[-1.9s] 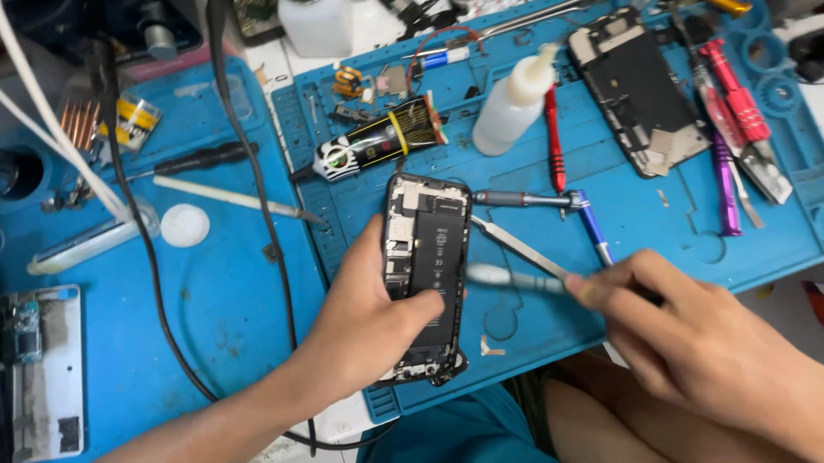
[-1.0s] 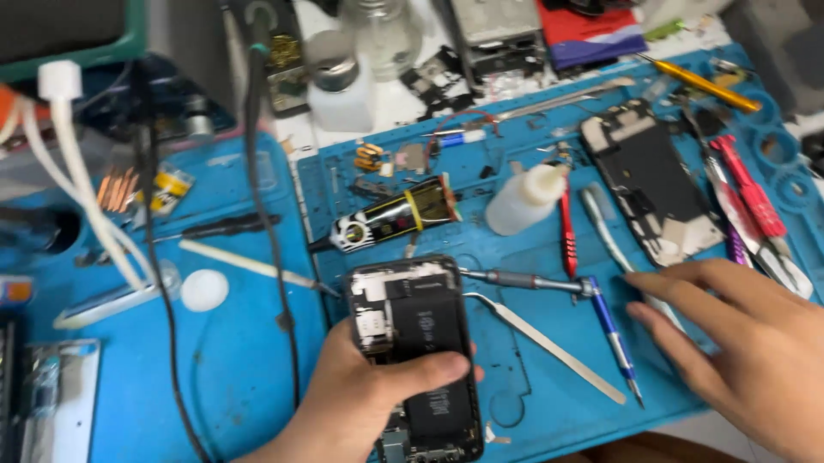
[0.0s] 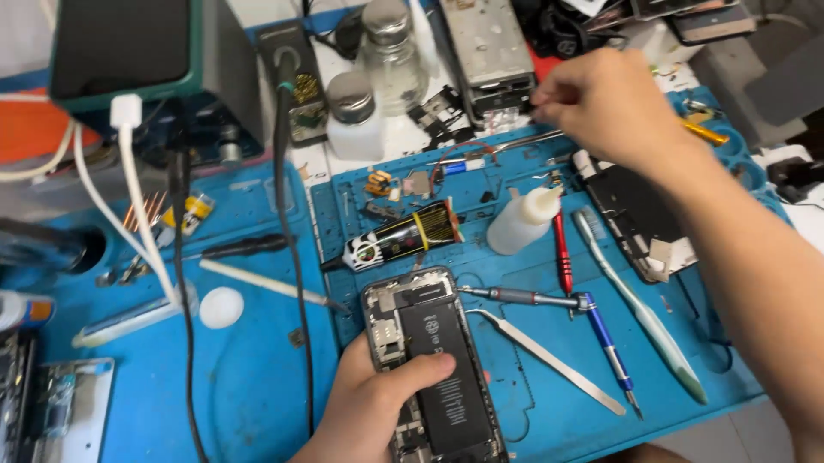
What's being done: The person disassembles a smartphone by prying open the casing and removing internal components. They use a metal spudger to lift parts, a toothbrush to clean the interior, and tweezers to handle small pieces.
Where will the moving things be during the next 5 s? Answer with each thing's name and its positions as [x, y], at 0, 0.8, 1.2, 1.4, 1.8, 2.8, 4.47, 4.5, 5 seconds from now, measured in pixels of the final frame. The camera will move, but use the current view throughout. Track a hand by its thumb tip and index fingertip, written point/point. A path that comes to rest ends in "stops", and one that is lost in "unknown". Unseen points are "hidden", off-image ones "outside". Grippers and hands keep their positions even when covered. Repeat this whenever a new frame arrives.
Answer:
opened smartphone body with battery: [431, 376] [436, 379] [431, 364] [433, 364] [433, 366] [442, 373] [410, 360] [411, 360] [427, 356]
small white tissue wad: hidden [553, 108] [617, 210] [623, 311] [461, 349] [473, 338] hidden hidden hidden
left hand: [469, 338]/[441, 283] [490, 342]/[455, 271] [451, 354]/[420, 292] [452, 365]/[435, 310] [456, 369]/[456, 325] [462, 380]/[466, 328] [445, 399]/[427, 346] unknown
right hand: [555, 91]/[552, 77] [556, 115]/[558, 93] [621, 232]/[624, 207] [627, 333]/[648, 318] [477, 354]/[475, 342] [485, 354]/[484, 335] [506, 368]/[482, 346] [508, 371]/[483, 349] unknown

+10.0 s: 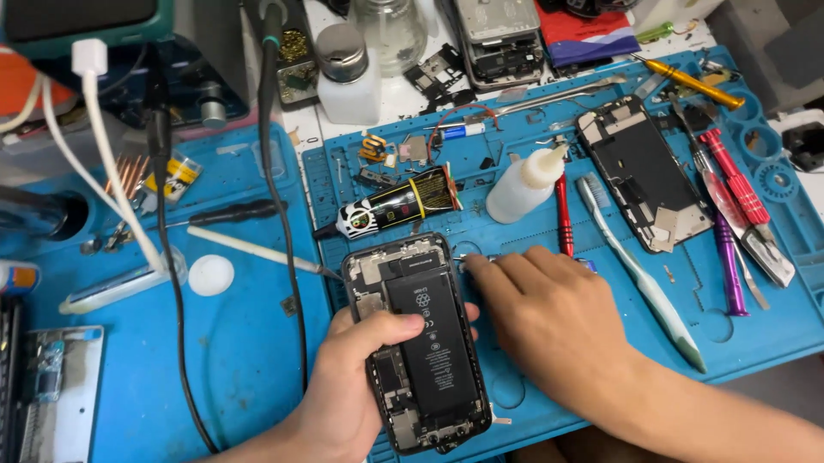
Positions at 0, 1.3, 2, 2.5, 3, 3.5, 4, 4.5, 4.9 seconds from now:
opened smartphone body with battery: [417, 345] [419, 337] [420, 313] [417, 297] [409, 282] [398, 282] [399, 280] [403, 286] [395, 296]
curved metal tweezers: [528, 322] [528, 322] [528, 322] [528, 322] [528, 322] [528, 322] [547, 304] [567, 286] [607, 339]
left hand: [425, 308]/[458, 286] [392, 302]/[402, 305] [402, 315]/[358, 332] [423, 320]/[415, 252] [426, 316]/[421, 309] [416, 311]/[421, 237] [410, 295]/[417, 235] [411, 314]/[412, 313] [356, 284]/[428, 251]
right hand: [475, 291]/[471, 261] [496, 285]/[455, 264] [555, 270]/[542, 251] [622, 280]/[608, 259] [592, 313]/[611, 285] [525, 302]/[515, 277] [524, 321]/[507, 286] [565, 289]/[522, 231] [563, 285]/[524, 272]

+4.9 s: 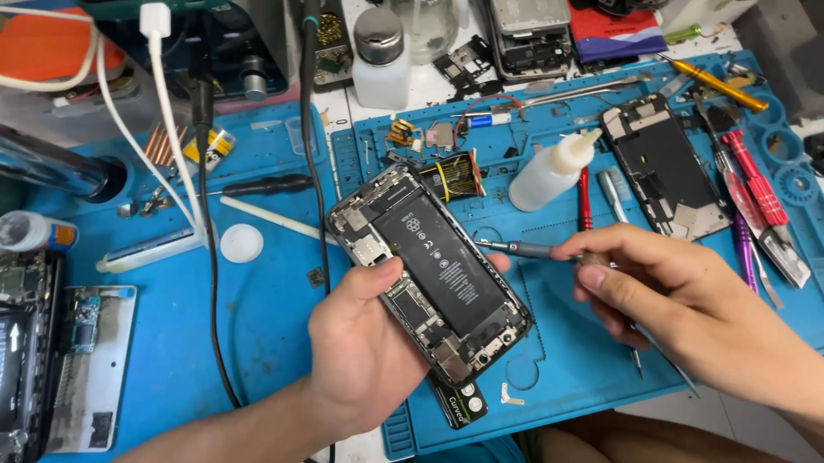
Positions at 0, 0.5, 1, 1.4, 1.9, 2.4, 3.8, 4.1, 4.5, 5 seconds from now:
opened smartphone body with battery: [429, 274] [430, 277] [441, 279] [449, 261] [457, 265] [467, 269] [456, 267] stops
curved metal tweezers: [637, 324] [644, 321] [610, 322] [654, 314] [646, 307] [640, 306] [621, 338] [618, 346] [607, 333] [602, 340]
left hand: [394, 259]/[462, 233] [413, 293]/[481, 244] [407, 295]/[493, 253] [435, 333]/[497, 248] [449, 347]/[492, 255] [453, 351]/[498, 258] [455, 340]/[493, 255] stops
right hand: [590, 275]/[549, 261] [618, 294]/[571, 233] [606, 348]/[568, 305] [616, 349]/[565, 322] [590, 371]/[549, 324] [584, 357]/[546, 322] [591, 356]/[562, 330] [596, 362]/[563, 346] [591, 348]/[554, 332] [591, 357]/[551, 329]

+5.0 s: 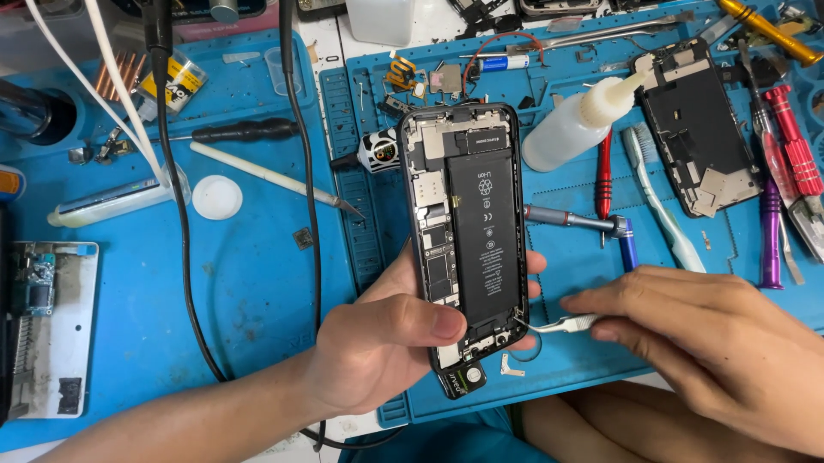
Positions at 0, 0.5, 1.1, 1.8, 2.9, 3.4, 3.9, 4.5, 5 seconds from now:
opened smartphone body with battery: [463, 237] [462, 234] [463, 233] [459, 233] [431, 211] [432, 207] [435, 207] stops
curved metal tweezers: [618, 319] [624, 315] [623, 310] [625, 312] [637, 300] [632, 300] [630, 296] [639, 296] [650, 320]
left hand: [461, 318]/[503, 217] [458, 319]/[507, 223] [460, 318]/[507, 218] [455, 316]/[509, 225] [483, 322]/[465, 175] [489, 315]/[479, 182] [490, 314]/[475, 179] [493, 315]/[481, 186] [493, 310]/[487, 191]
right hand: [606, 337]/[563, 306] [602, 338]/[562, 309] [596, 333]/[549, 306] [589, 351]/[560, 312] [591, 306]/[556, 279] [588, 317]/[575, 294] [600, 291]/[561, 268] [591, 303]/[556, 269] [599, 334]/[571, 312]

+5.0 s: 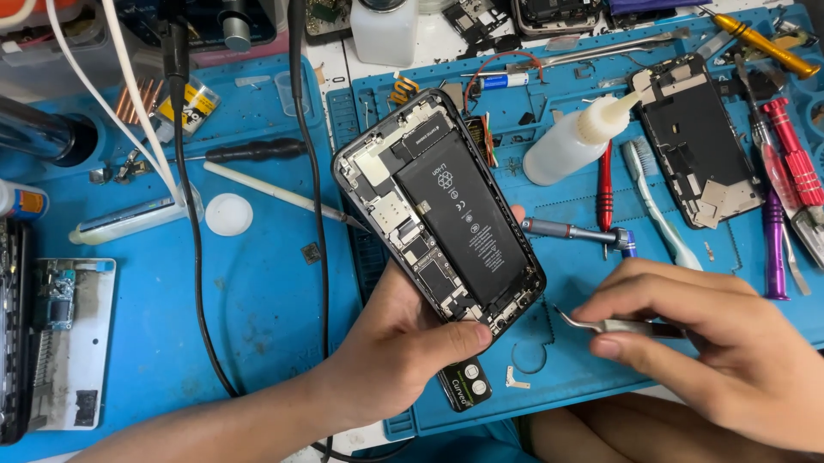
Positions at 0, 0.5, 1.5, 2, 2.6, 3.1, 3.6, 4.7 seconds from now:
opened smartphone body with battery: [439, 224] [443, 225] [450, 224] [448, 225] [442, 225] [444, 224] [450, 230] [454, 232]
curved metal tweezers: [650, 329] [651, 308] hidden hidden [701, 304] [690, 293] [759, 295] [789, 284]
right hand: [600, 344]/[573, 322] [598, 320]/[578, 297] [588, 303]/[569, 278] [591, 304]/[564, 271] [572, 305]/[566, 286] [565, 315]/[570, 302] [651, 299]/[695, 304] [713, 223]/[737, 214]

